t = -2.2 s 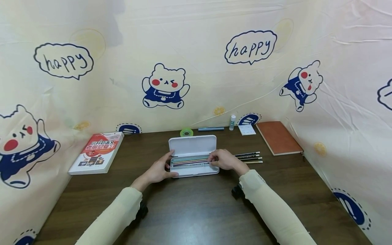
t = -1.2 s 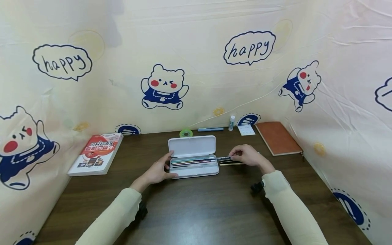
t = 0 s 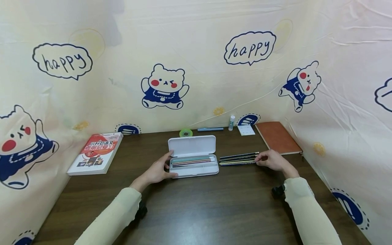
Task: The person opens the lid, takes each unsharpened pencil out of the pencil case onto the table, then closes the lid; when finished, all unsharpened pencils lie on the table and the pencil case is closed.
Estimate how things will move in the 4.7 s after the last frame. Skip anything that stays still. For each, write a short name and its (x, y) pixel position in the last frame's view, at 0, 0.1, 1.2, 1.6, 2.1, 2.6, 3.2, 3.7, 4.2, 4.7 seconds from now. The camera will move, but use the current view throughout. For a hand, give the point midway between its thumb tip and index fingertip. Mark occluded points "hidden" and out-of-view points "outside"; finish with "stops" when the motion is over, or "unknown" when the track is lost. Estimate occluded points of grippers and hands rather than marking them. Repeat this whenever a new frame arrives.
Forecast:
black pencil: (192, 164) (192, 164) (192, 164) (192, 164) (192, 164) (192, 164) (192, 164) (194, 162) (209, 160) (230, 161)
right hand: (250, 163) (250, 163) (230, 156) (214, 158) (205, 163) (203, 165) (203, 164) (205, 161) (219, 159) (239, 160)

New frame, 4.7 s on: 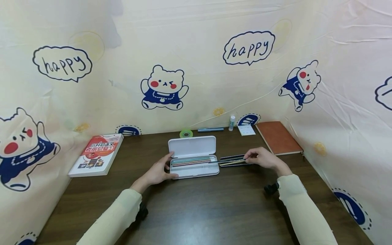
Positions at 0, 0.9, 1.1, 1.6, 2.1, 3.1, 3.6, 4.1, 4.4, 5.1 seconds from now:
black pencil: (230, 161) (240, 165) stops
yellow pencil: hidden hidden hidden hidden hidden (192, 164) (192, 164) (192, 164) (192, 164) (204, 162)
right hand: (239, 160) (250, 164) (249, 164) (244, 162) (228, 159) (204, 162) (203, 165) (203, 165) (204, 164) (216, 161)

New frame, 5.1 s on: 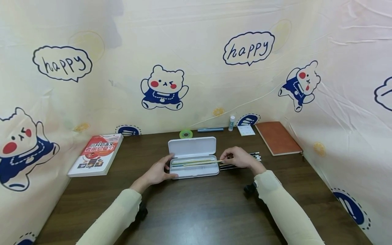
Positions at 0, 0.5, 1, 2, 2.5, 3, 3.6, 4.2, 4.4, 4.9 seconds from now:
yellow pencil: (204, 162) (225, 162) (240, 165) stops
right hand: (216, 161) (235, 161) (251, 164) (249, 164) (238, 158) (219, 158) (204, 163) stops

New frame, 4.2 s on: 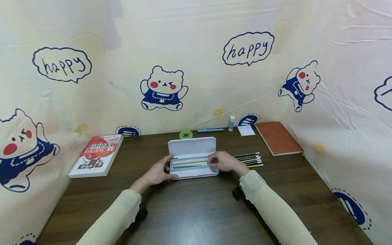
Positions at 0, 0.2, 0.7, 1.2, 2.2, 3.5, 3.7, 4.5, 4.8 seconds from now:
teal pencil: (192, 166) (192, 166) (192, 165) (200, 162) (237, 165) (242, 169) stops
right hand: (203, 166) (203, 166) (204, 164) (211, 161) (248, 165) (246, 163) (241, 161) (213, 160) (206, 163)

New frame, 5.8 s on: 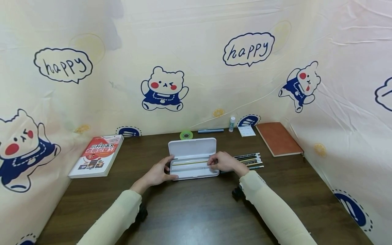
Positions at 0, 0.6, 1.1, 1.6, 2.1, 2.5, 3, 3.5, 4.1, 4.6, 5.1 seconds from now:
red pencil: (192, 168) (192, 167) (197, 164) (209, 161) (229, 161) (240, 167) (242, 170) stops
right hand: (203, 168) (203, 167) (205, 163) (220, 160) (239, 160) (250, 166) (251, 168) (250, 168) (237, 160) (217, 160) (205, 162)

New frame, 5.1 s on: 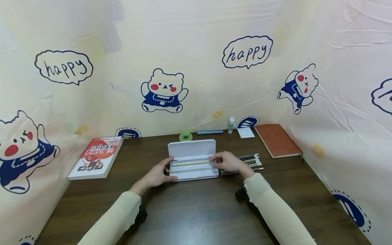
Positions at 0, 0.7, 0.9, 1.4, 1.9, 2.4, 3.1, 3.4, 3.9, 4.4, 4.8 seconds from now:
golden yellow pencil: (191, 164) (192, 169) (191, 169) (192, 169) (195, 167) (210, 163) (235, 167) (239, 172) (240, 174) stops
right hand: (205, 164) (203, 169) (203, 169) (202, 169) (206, 165) (221, 161) (246, 165) (249, 169) (250, 171) (246, 168) (238, 159)

